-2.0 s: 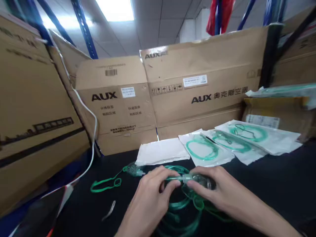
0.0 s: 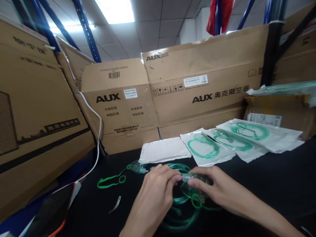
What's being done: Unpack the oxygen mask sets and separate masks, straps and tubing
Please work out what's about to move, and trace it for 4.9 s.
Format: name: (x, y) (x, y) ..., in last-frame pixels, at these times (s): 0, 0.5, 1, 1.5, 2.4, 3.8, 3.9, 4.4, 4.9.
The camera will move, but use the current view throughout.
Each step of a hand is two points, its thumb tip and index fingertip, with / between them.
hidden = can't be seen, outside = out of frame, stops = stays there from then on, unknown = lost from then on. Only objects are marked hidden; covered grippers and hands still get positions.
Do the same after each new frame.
clear oxygen mask with green strap: (195, 183) (192, 184) (192, 184) (197, 179) (196, 176) (197, 178) (196, 178) (197, 181) (194, 181)
left hand: (174, 174)/(182, 180) (171, 175)/(180, 184) (173, 172)/(183, 180) (177, 175)/(182, 190) (175, 175)/(183, 184) (174, 173)/(182, 184) (175, 173)/(182, 185) (181, 173)/(183, 197) (181, 179)/(181, 201)
right hand: (187, 180)/(188, 188) (185, 183)/(188, 190) (187, 177)/(199, 194) (191, 183)/(192, 185) (194, 183)/(187, 178) (190, 180)/(188, 180) (190, 181)/(188, 177) (191, 189)/(189, 183) (193, 187)/(186, 178)

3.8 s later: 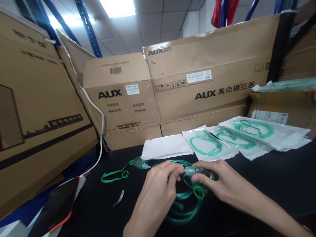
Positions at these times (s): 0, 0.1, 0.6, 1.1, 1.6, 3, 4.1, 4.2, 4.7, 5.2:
clear oxygen mask with green strap: (199, 174) (199, 174) (199, 177) (196, 177) (196, 176) (198, 175) (197, 176) (196, 173) (194, 174) (191, 173)
left hand: (177, 169)/(184, 180) (178, 169)/(185, 181) (183, 169)/(185, 192) (183, 175)/(184, 196) (181, 173)/(184, 193) (174, 173)/(184, 182) (179, 171)/(182, 189) (182, 170)/(183, 190) (184, 170)/(185, 189) (177, 170)/(182, 183)
right hand: (192, 176)/(190, 175) (193, 177)/(190, 173) (194, 184)/(191, 179) (196, 183)/(188, 173) (195, 182)/(188, 171) (193, 178)/(188, 168) (194, 179)/(189, 176) (197, 177)/(190, 170) (198, 177)/(187, 163) (193, 179)/(184, 166)

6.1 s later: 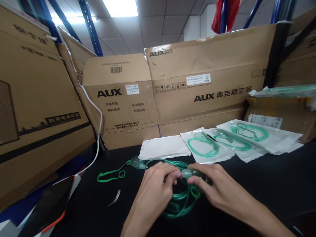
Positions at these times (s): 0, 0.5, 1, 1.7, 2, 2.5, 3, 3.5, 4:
clear oxygen mask with green strap: (194, 175) (193, 180) (191, 182) (193, 185) (194, 188) (199, 178) (193, 183) (192, 180) (193, 177)
left hand: (173, 171)/(181, 182) (172, 173)/(180, 183) (173, 173)/(179, 184) (177, 168)/(178, 186) (180, 169)/(178, 189) (183, 175)/(183, 193) (178, 183)/(184, 187) (174, 181)/(187, 189) (171, 176)/(184, 183)
right hand: (191, 178)/(186, 168) (188, 175)/(189, 184) (185, 175)/(189, 188) (184, 173)/(190, 188) (188, 173)/(190, 191) (193, 184)/(190, 180) (192, 191)/(189, 188) (192, 185)/(192, 189) (187, 177)/(187, 183)

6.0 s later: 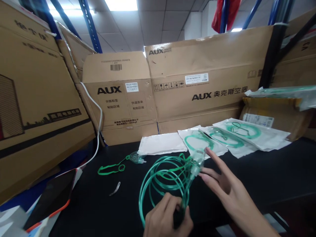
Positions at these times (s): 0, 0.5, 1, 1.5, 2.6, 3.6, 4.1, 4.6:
clear oxygen mask with green strap: (197, 163) (186, 156) (176, 162) (177, 148) (166, 146) (170, 147) (169, 153) (178, 147)
coiled green tubing: (165, 186) (165, 187) (178, 199) (173, 189) (174, 191) (179, 197) (184, 200) (181, 202)
left hand: (179, 206)/(182, 212) (193, 209)/(190, 201) (162, 184)/(159, 173) (161, 160)/(158, 163) (163, 145)/(163, 148) (172, 141)/(170, 148) (168, 148)/(166, 157) (170, 183)/(166, 193)
right hand: (205, 173)/(208, 149) (185, 187)/(185, 164) (186, 182)/(185, 161) (181, 167)/(178, 156) (180, 167)/(178, 157) (177, 167)/(177, 160) (177, 180)/(179, 183) (182, 169)/(184, 174)

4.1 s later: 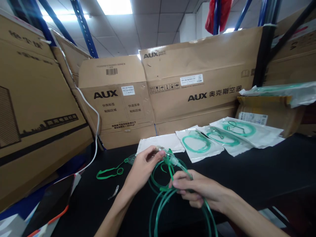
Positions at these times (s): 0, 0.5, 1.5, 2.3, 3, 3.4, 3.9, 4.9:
clear oxygen mask with green strap: (165, 155) (173, 149) (179, 156) (159, 149) (168, 157) (174, 160) (173, 160) (217, 159)
coiled green tubing: (180, 201) (178, 202) (176, 192) (169, 184) (177, 184) (177, 183) (177, 184) (244, 193)
white and clear plastic pouch: (160, 143) (160, 143) (160, 143) (160, 143) (160, 143) (165, 142) (165, 142) (176, 165)
left hand: (164, 150)/(163, 158) (167, 184)/(164, 194) (171, 159)/(167, 151) (153, 146)/(152, 152) (161, 155)/(158, 162) (173, 150)/(171, 145) (172, 144)/(171, 144) (184, 194)/(181, 176)
right hand: (173, 181)/(175, 184) (178, 171)/(180, 175) (179, 169)/(184, 181) (183, 156)/(188, 161) (197, 159)/(192, 152) (199, 156)/(195, 153) (199, 158)/(193, 155) (243, 160)/(237, 160)

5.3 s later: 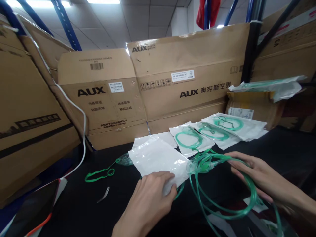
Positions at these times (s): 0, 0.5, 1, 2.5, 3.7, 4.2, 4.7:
clear oxygen mask with green strap: (202, 163) (189, 180) (189, 159) (177, 162) (163, 170) hidden hidden
coiled green tubing: (225, 190) (218, 201) (205, 188) (191, 192) (188, 188) hidden hidden
white and clear plastic pouch: (159, 161) (158, 161) (149, 166) (154, 163) (153, 168) (154, 167) (158, 165)
left hand: (173, 186)/(176, 179) (171, 166)/(173, 177) (175, 166)/(178, 159) (182, 170)/(189, 163) (186, 174)/(190, 170) (184, 174)/(187, 167) (181, 171)/(186, 169)
right hand: (226, 157)/(220, 158) (213, 168)/(208, 172) (209, 159)/(212, 167) (187, 165)/(184, 170) (188, 181)/(188, 173) unknown

